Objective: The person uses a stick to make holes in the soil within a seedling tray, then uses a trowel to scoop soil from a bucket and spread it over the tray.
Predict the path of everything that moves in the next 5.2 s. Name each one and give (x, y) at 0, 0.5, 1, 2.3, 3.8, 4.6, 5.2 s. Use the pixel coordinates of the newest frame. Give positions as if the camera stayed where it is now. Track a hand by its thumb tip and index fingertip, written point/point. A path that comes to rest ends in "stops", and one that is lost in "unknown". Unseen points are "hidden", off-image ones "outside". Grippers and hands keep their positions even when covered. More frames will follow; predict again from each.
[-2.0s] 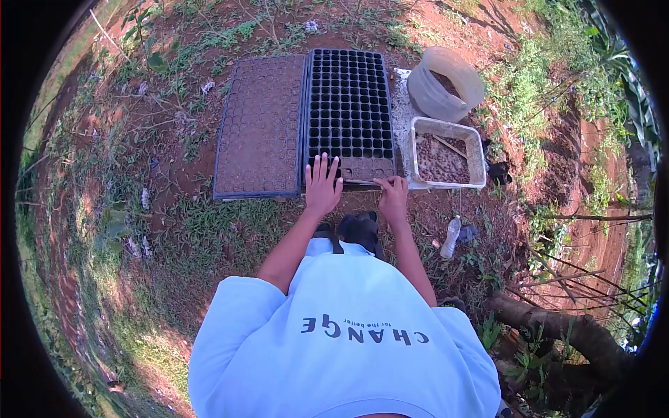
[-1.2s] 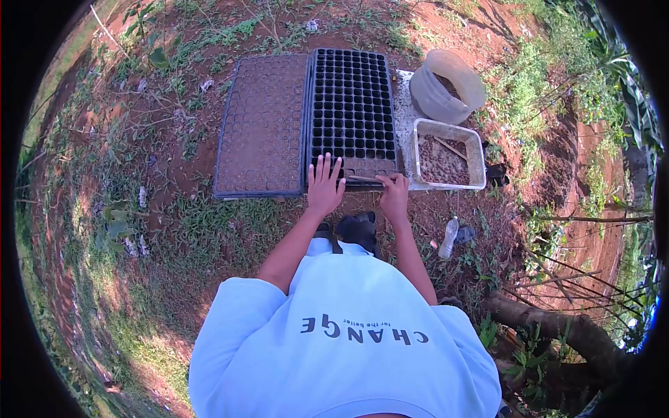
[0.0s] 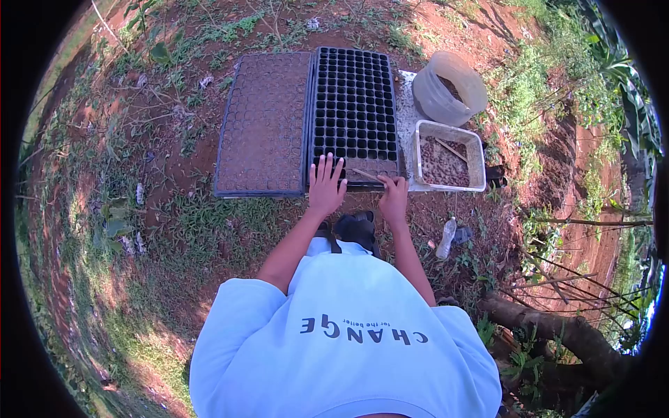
right hand: (387, 188)/(381, 177) (388, 192)/(382, 180) (392, 190)/(387, 174) (386, 188)/(379, 178) (385, 182)/(380, 173) (381, 171)/(382, 164) (381, 175)/(380, 171)

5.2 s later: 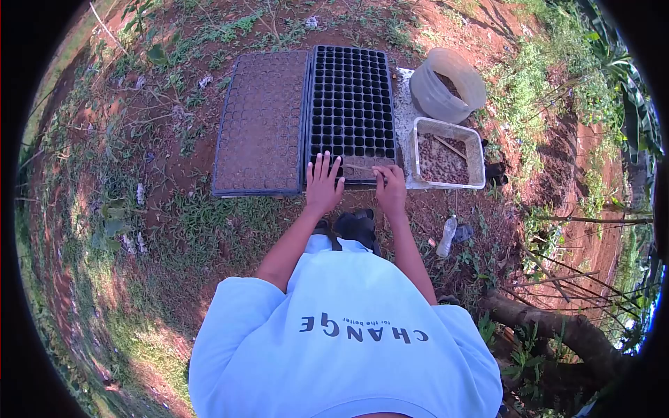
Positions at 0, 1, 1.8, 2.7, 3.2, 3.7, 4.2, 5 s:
right hand: (379, 173)/(377, 168) (376, 178)/(374, 172) (380, 171)/(379, 166) (381, 166)/(380, 164) (381, 167)/(379, 165) (377, 169)/(377, 166) (376, 165)/(377, 157) (360, 171)/(360, 165)

